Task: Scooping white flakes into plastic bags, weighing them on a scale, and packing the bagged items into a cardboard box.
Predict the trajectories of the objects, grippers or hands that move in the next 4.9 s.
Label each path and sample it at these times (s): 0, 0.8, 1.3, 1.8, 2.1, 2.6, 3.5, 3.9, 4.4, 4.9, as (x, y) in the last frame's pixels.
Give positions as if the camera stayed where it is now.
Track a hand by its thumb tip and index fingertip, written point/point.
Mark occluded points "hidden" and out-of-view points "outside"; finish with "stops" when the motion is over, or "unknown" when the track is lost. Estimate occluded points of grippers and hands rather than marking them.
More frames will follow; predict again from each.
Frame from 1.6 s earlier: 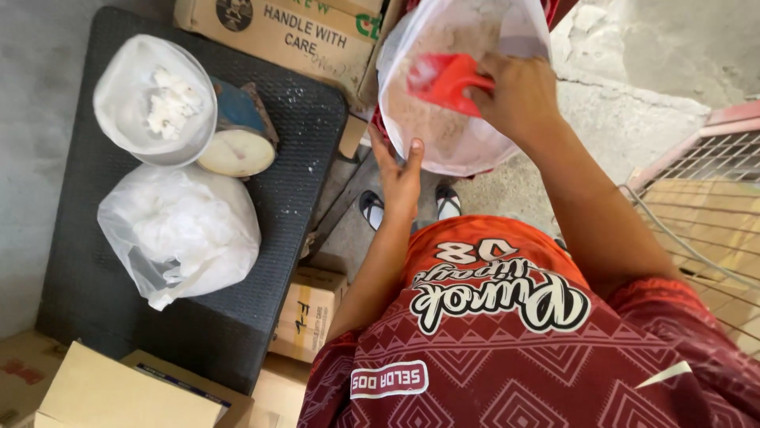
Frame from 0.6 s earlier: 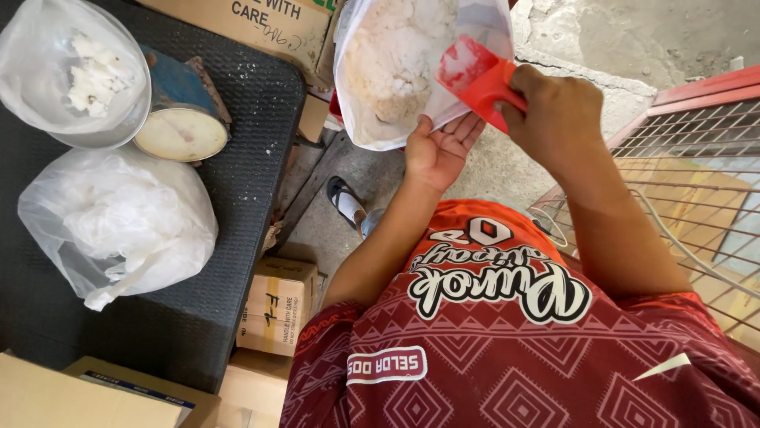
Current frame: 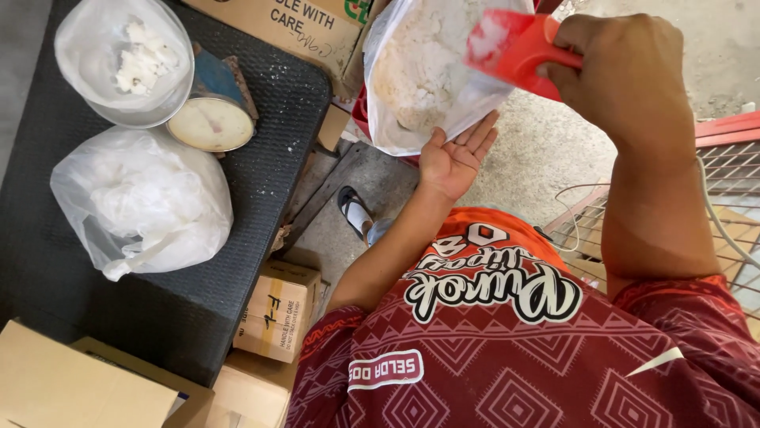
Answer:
red plastic scoop: (514, 50) (481, 79) (500, 54) (465, 87) (449, 93) (422, 94) (483, 78) (399, 75) (157, 115) (82, 100)
left hand: (434, 126)/(474, 108) (427, 122)/(471, 105) (391, 89)/(427, 94) (431, 110)/(437, 99) (392, 108)/(392, 83) (382, 110)/(384, 80) (434, 122)/(418, 78) (310, 125)/(266, 96) (114, 173)/(51, 169) (126, 137)/(86, 125)
right hand: (552, 67)/(574, 53) (513, 66)/(507, 51) (510, 39)/(519, 15) (487, 80)/(484, 77) (468, 100)/(462, 90) (443, 105)/(450, 92) (512, 104)/(527, 96) (445, 101)/(456, 101) (203, 118)/(214, 110) (103, 89)/(87, 73)

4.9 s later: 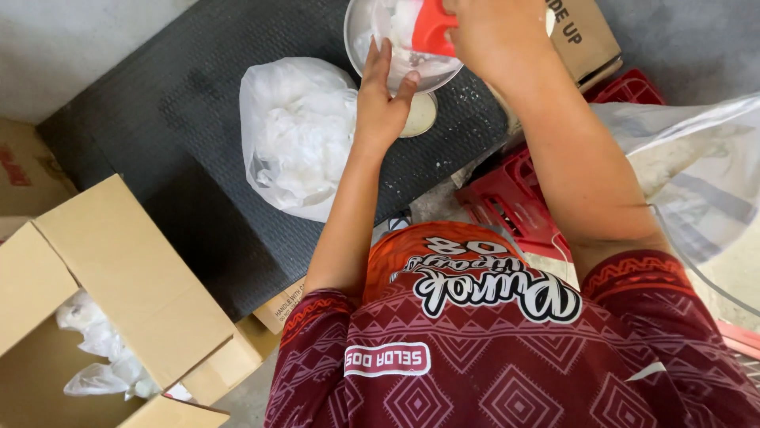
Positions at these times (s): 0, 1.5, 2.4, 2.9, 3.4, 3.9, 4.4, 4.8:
red plastic scoop: (430, 26) (756, 171) (696, 175) (672, 176) (702, 224) outside (621, 127) (511, 58)
left hand: (415, 76)/(388, 40) (633, 176)/(648, 139) (660, 227)/(653, 184) (661, 228)/(663, 183) (669, 233)/(678, 190) (682, 214)/(676, 163) (534, 168)/(505, 122) (418, 127)/(383, 89)
right hand: (457, 31)/(463, 11) outside (694, 197)/(713, 197) (673, 197)/(688, 198) (716, 253)/(733, 249) outside (664, 162)/(685, 164) (546, 90)/(567, 79)

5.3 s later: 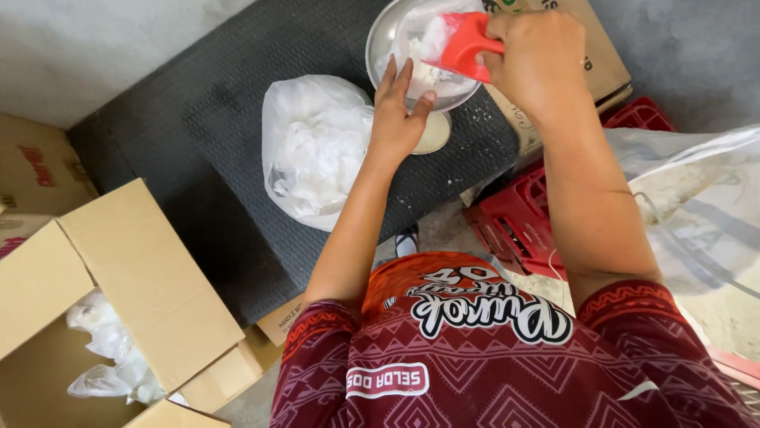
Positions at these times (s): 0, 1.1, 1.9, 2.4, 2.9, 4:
red plastic scoop: (458, 44) (521, 44) outside (722, 253) (694, 228) (722, 270)
left hand: (432, 96)/(410, 60) (450, 90)/(430, 49) (684, 226)/(703, 196) (669, 254)/(688, 225) (673, 253)/(692, 223) (684, 249)/(699, 215)
right hand: (488, 60)/(497, 38) (553, 73)/(567, 66) outside (727, 274)/(747, 276) (696, 251)/(712, 252) (740, 303)/(757, 304)

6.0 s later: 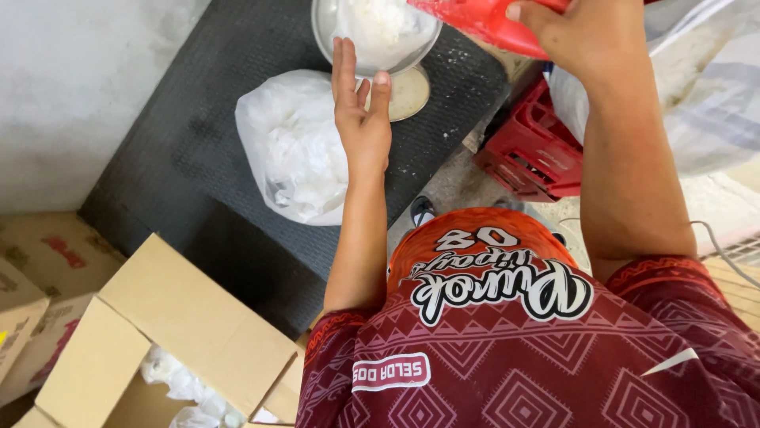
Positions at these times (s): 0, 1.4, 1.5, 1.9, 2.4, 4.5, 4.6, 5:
red plastic scoop: (487, 17) (710, 99) (702, 106) (689, 116) outside (428, 27) (421, 30) (440, 29)
left hand: (384, 74)/(348, 40) (656, 157)/(652, 120) (651, 158)/(649, 122) (655, 158)/(651, 119) (661, 154)/(655, 114) (365, 81)/(338, 53) stops
right hand: (540, 9)/(544, 2) (688, 116)/(704, 114) (684, 123)/(697, 114) (673, 132)/(686, 123) (759, 164)/outside (461, 27)/(484, 7) (460, 30)/(477, 10) (478, 28)/(494, 10)

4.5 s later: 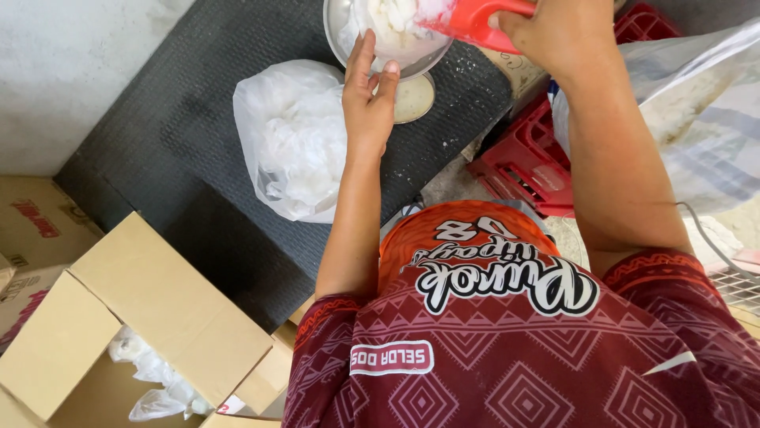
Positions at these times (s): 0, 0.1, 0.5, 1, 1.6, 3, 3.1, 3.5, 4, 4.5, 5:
red plastic scoop: (473, 19) (465, 19) (503, 38) outside outside outside stops
small clear plastic bag of white flakes: (392, 24) (392, 24) (392, 24) (392, 24) (392, 24) (407, 28) (407, 28) (388, 31) (359, 49) (365, 43) (356, 36)
left hand: (393, 65)/(370, 30) (394, 65)/(371, 30) (395, 67)/(368, 31) (513, 94)/(488, 48) (731, 184)/(745, 134) (396, 58)/(377, 26) (382, 54)/(366, 21) (326, 43)/(309, 6) (338, 42)/outside (397, 62)/(368, 51) (380, 47)/(373, 29)
right hand: (502, 25)/(530, 8) (501, 28)/(523, 10) (523, 29)/(543, 13) (649, 71)/(671, 70) outside (442, 12)/outside outside outside (331, 39)/outside outside (350, 51)/outside

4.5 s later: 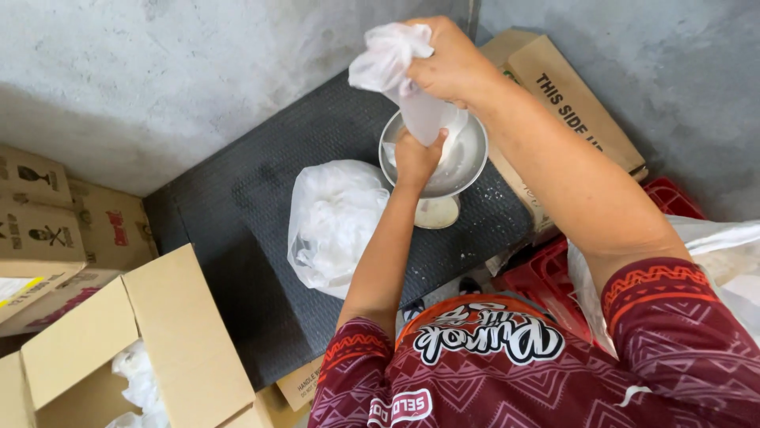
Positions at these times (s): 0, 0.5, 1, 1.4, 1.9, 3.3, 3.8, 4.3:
small clear plastic bag of white flakes: (427, 119) (422, 115) (424, 115) (439, 125) (452, 114) (454, 142) (446, 137) (455, 135)
left hand: (448, 133)/(429, 121) (438, 119)/(435, 108) (420, 66)/(433, 76) (437, 91)/(442, 99) (453, 87)/(457, 95) (465, 127)/(464, 137) (463, 134)/(462, 126) (464, 131)/(465, 144)
right hand: (396, 66)/(379, 46) (416, 111)/(417, 73) (429, 56)/(429, 62) (417, 80)/(425, 80) (506, 25)/outside (442, 111)/(457, 32) (504, 46)/(487, 52) (605, 10)/(530, 47)

